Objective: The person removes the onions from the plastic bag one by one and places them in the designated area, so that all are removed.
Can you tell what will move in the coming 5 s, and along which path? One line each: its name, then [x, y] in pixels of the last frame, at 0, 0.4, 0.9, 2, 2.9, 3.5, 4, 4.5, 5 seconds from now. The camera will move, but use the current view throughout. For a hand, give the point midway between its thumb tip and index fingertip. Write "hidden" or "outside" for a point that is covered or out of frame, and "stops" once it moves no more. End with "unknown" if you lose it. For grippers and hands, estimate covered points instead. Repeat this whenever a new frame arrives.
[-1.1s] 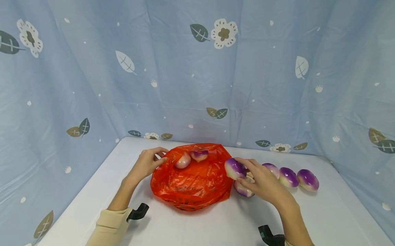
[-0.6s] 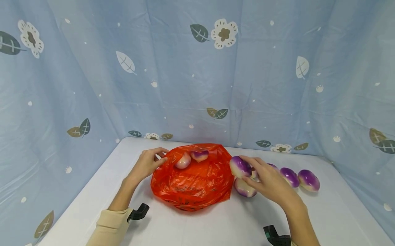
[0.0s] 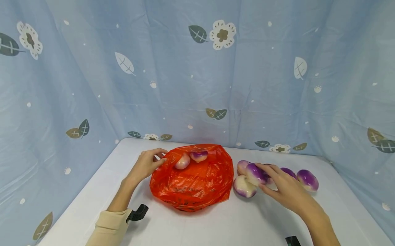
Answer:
purple and white onion: [256, 174] [262, 180] [268, 184] [269, 192] [269, 193] [269, 193] [270, 193] stops
right hand: [258, 177] [265, 183] [270, 187] [270, 193] [270, 195] [270, 194] [270, 194] [270, 192] [258, 184]

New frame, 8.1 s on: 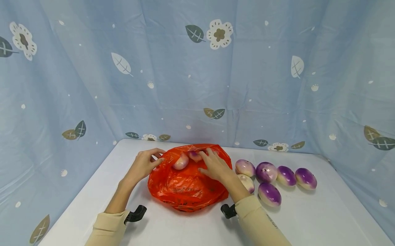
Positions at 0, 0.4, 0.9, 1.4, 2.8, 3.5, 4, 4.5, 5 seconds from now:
mostly purple onion: [196, 156] [197, 157] [199, 158] [197, 163] [201, 172] [220, 172] [237, 172] [249, 174] [261, 176]
right hand: [196, 162] [197, 162] [196, 162] [194, 165] [197, 175] [217, 175] [233, 174] [248, 177] [260, 178]

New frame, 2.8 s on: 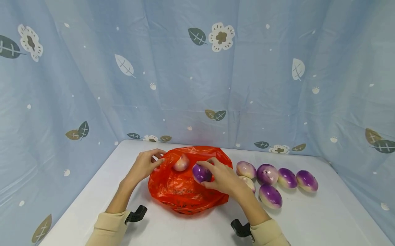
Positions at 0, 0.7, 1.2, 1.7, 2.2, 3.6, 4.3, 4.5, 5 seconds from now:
mostly purple onion: [202, 173] [221, 173] [238, 173] [250, 175] [262, 177] [292, 192] [290, 194] stops
right hand: [198, 176] [218, 176] [234, 176] [249, 178] [261, 180] [292, 195] [290, 197] stops

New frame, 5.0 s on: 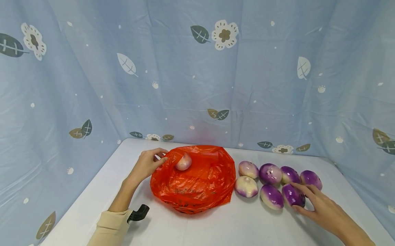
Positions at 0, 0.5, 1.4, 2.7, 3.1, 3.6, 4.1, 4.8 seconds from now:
right hand: [293, 199] [292, 194] [256, 178] [202, 183] [196, 183] [189, 175] [182, 168] [181, 166]

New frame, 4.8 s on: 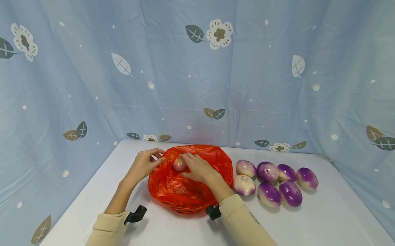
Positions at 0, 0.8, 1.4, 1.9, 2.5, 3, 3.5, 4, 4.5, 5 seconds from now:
pale purple-tinged onion: [180, 163] [182, 166] [184, 169] [185, 171] [188, 175] [192, 179] [199, 180] [206, 180] [218, 177] [235, 175]
right hand: [178, 167] [180, 168] [178, 172] [180, 174] [183, 179] [187, 183] [194, 184] [202, 184] [215, 180] [232, 178]

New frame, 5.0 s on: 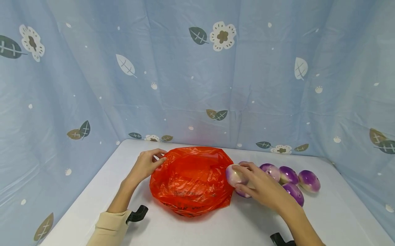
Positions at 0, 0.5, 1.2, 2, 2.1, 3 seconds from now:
pale purple-tinged onion: [237, 176] [254, 176] [283, 179] [318, 193] [317, 193] [316, 203]
right hand: [234, 180] [253, 180] [283, 182] [319, 196] [318, 197] [315, 205]

